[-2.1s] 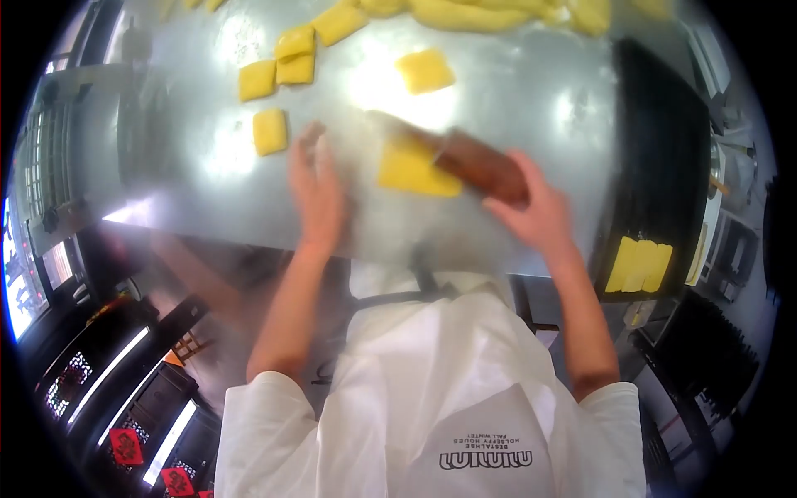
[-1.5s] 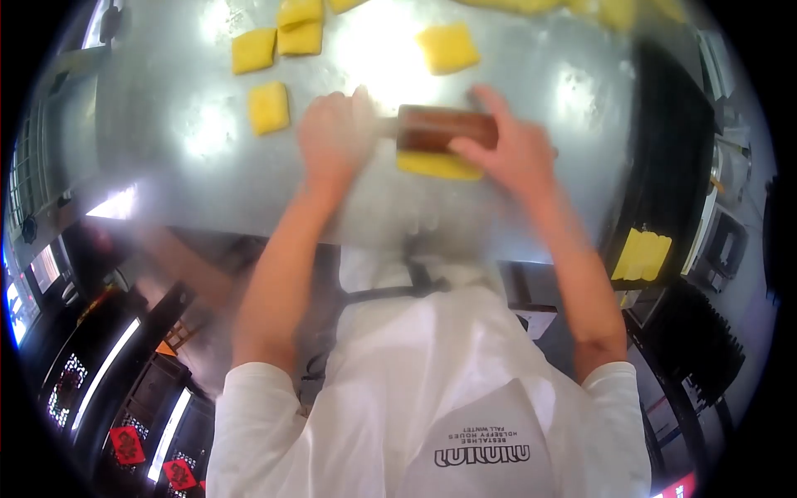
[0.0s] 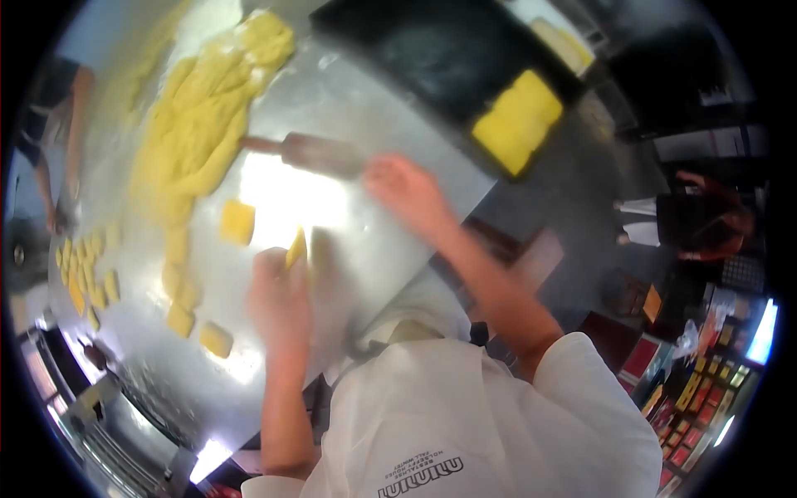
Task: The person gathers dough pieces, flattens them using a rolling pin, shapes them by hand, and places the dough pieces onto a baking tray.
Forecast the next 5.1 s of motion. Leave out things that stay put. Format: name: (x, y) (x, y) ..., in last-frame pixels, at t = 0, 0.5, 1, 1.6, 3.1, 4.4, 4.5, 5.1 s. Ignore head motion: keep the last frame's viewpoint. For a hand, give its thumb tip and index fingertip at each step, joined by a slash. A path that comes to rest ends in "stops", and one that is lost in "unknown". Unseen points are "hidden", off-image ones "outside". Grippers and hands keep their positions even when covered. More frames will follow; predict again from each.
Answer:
wooden rolling pin: (324, 154) (397, 114) hidden hidden hidden hidden hidden hidden
flat yellow dough piece: (296, 254) (485, 111) (557, 78) (554, 82) (550, 74) (549, 75) (552, 75) (561, 81)
left hand: (295, 264)/(283, 261) (481, 86)/(471, 81) (555, 60)/(549, 56) (551, 63)/(544, 56) (558, 101)/(556, 75) (554, 96)/(553, 72) (549, 84)/(549, 63) (559, 81)/(568, 70)
right hand: (367, 184)/(369, 168) (501, 117)/(494, 115) (571, 82)/(574, 82) (569, 86)/(576, 87) (560, 63)/(559, 57) (560, 57)/(553, 47) (569, 62)/(561, 51) (596, 107)/(595, 102)

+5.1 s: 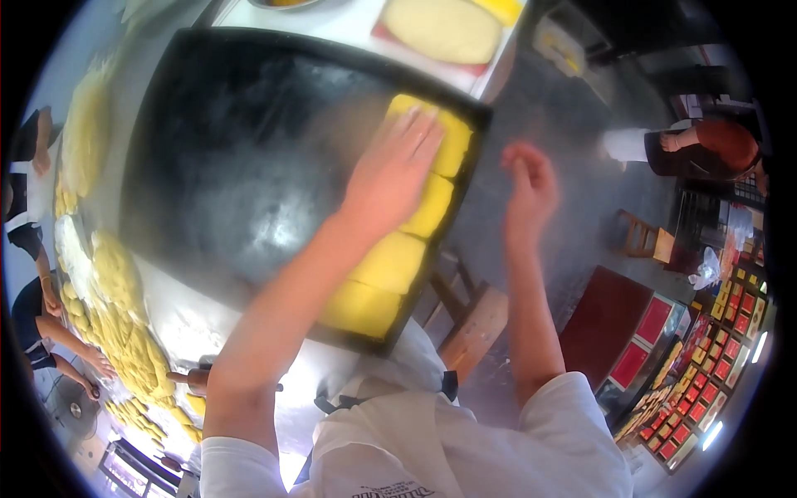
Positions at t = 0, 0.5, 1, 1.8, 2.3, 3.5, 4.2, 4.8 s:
wooden rolling pin: hidden hidden hidden (209, 394) (261, 385) (267, 385) stops
square yellow dough piece: hidden hidden hidden (195, 420) (199, 410) (219, 430) stops
left hand: (422, 160)/(436, 125) (449, 143)/(459, 115) (429, 200)/(431, 161) (273, 443)/(265, 434) (199, 413)/(188, 409) (236, 431)/(206, 422) (192, 424)/(172, 419) (221, 427)/(209, 424)
right hand: (519, 158)/(517, 146) (480, 226)/(476, 217) (499, 233)/(498, 223) (235, 411)/(215, 383) (277, 396)/(265, 382) stops

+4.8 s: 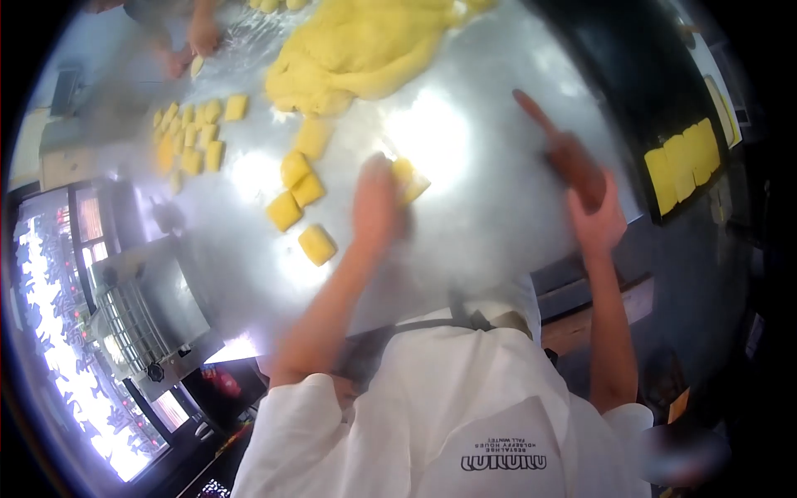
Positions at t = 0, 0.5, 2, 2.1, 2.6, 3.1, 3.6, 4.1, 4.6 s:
wooden rolling pin: (578, 171) (574, 173) (462, 201) (447, 179) (521, 160) (573, 159) (565, 166) (556, 166) (483, 173)
square yellow dough piece: (405, 182) (386, 124) (455, 196) (455, 196) (455, 196) (469, 201) (493, 201) (487, 203) (482, 195)
left hand: (395, 182)/(386, 164) (426, 143)/(402, 134) (400, 214)/(401, 235) (390, 192)/(392, 216) (420, 172)/(405, 164) (496, 223)/(478, 205) (519, 212)/(463, 177) (504, 202)/(451, 171) (431, 154)/(417, 176)
right hand: (575, 191)/(606, 165) (576, 192)/(603, 164) (473, 209)/(465, 156) (458, 178)/(457, 130) (538, 151)/(545, 134) (584, 179)/(595, 163) (573, 190)/(588, 165) (556, 195)/(578, 161) (500, 149)/(512, 136)

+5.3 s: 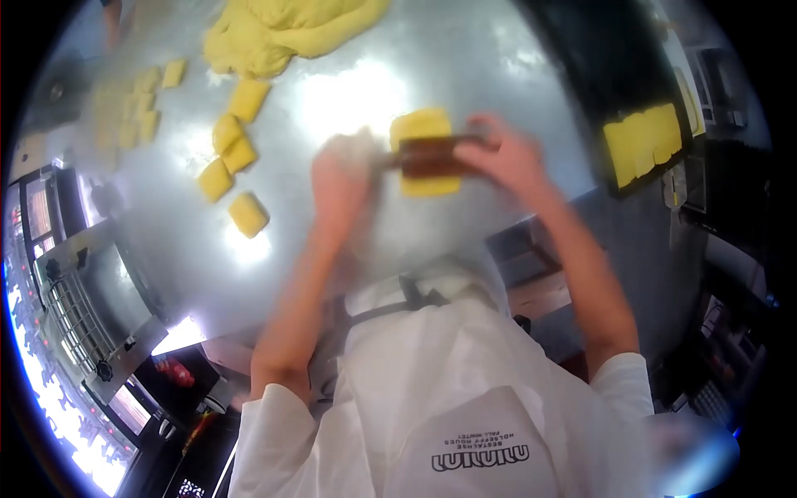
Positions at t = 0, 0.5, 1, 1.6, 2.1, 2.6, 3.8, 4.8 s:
wooden rolling pin: (438, 156) (531, 106) (528, 108) (517, 92) (485, 86) (446, 151) (506, 64) (506, 62)
square yellow dough piece: (425, 151) (436, 153) (444, 130) (450, 129) (431, 130) stops
left hand: (368, 140)/(361, 147) (428, 137)/(412, 124) (429, 150)/(425, 123) (459, 99)/(433, 58) (385, 114)/(345, 93) (373, 145)/(370, 167) (442, 186)/(441, 154) (410, 121)/(401, 99)
right hand: (458, 151)/(475, 125) (562, 118)/(558, 113) (556, 121)/(553, 114) (552, 96)/(543, 101) (499, 108)/(503, 74) (462, 167)/(457, 107) (515, 121)/(536, 87) (484, 135)/(497, 125)

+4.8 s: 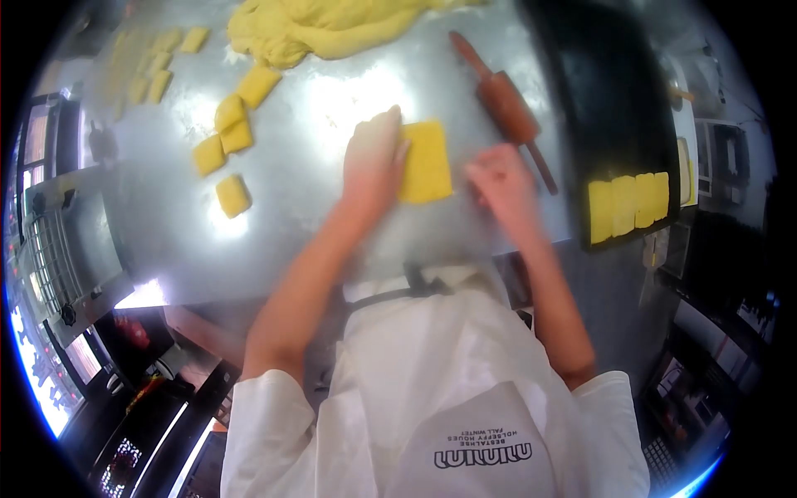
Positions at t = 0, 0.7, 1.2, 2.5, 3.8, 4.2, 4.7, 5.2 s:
wooden rolling pin: (507, 107) (513, 108) (507, 114) (497, 116) (473, 126) (430, 178) (412, 167) (420, 181)
square yellow dough piece: (420, 162) (435, 142) (413, 151) (394, 156) stops
left hand: (402, 144)/(399, 121) (430, 167)/(425, 149) (451, 167)/(412, 118) (459, 151)/(413, 107) (445, 155)/(394, 116) (334, 181)/(330, 175) (342, 173)/(340, 191) (349, 187)/(345, 202)
right hand: (468, 172)/(483, 164) (505, 130)/(529, 110) (500, 134)/(524, 114) (502, 137)/(523, 108) (480, 154)/(504, 122) (458, 186)/(450, 139) (429, 152)/(431, 121) (433, 183)/(430, 132)

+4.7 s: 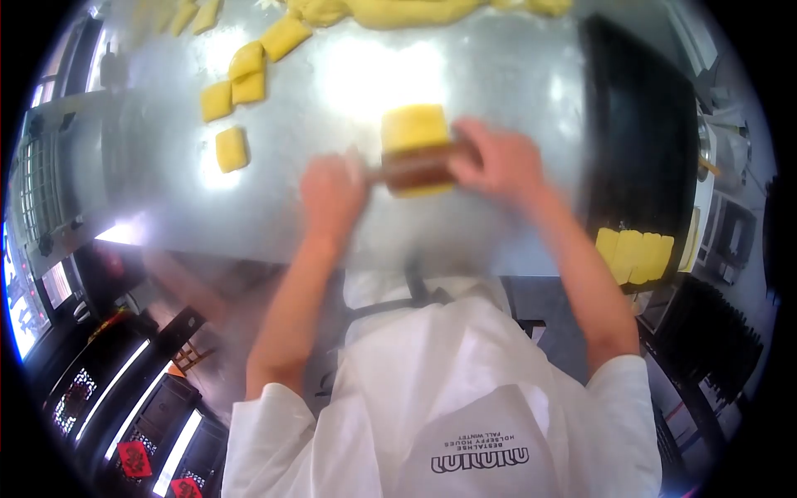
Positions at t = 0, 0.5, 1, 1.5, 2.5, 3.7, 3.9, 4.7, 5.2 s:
wooden rolling pin: (428, 167) (433, 183) (503, 87) stops
square yellow dough piece: (417, 144) (417, 144) (417, 144) (413, 153) (410, 150) (417, 149) (417, 151) (435, 167) (581, 240)
left hand: (353, 154)/(346, 172) (356, 170)/(348, 184) (355, 125)/(352, 103) (356, 133)/(359, 115) (356, 121)/(365, 106) (387, 125)/(399, 92) (391, 100)/(399, 81) (411, 139)/(403, 132) (559, 274)/(573, 265)
right hand: (452, 157)/(463, 124) (448, 190)/(458, 136) (526, 101)/(539, 90) (401, 113)/(399, 116) (383, 117)/(405, 118) (498, 142)/(498, 134) (502, 194)/(501, 188) (497, 206)/(491, 199) (606, 244)/(581, 217)

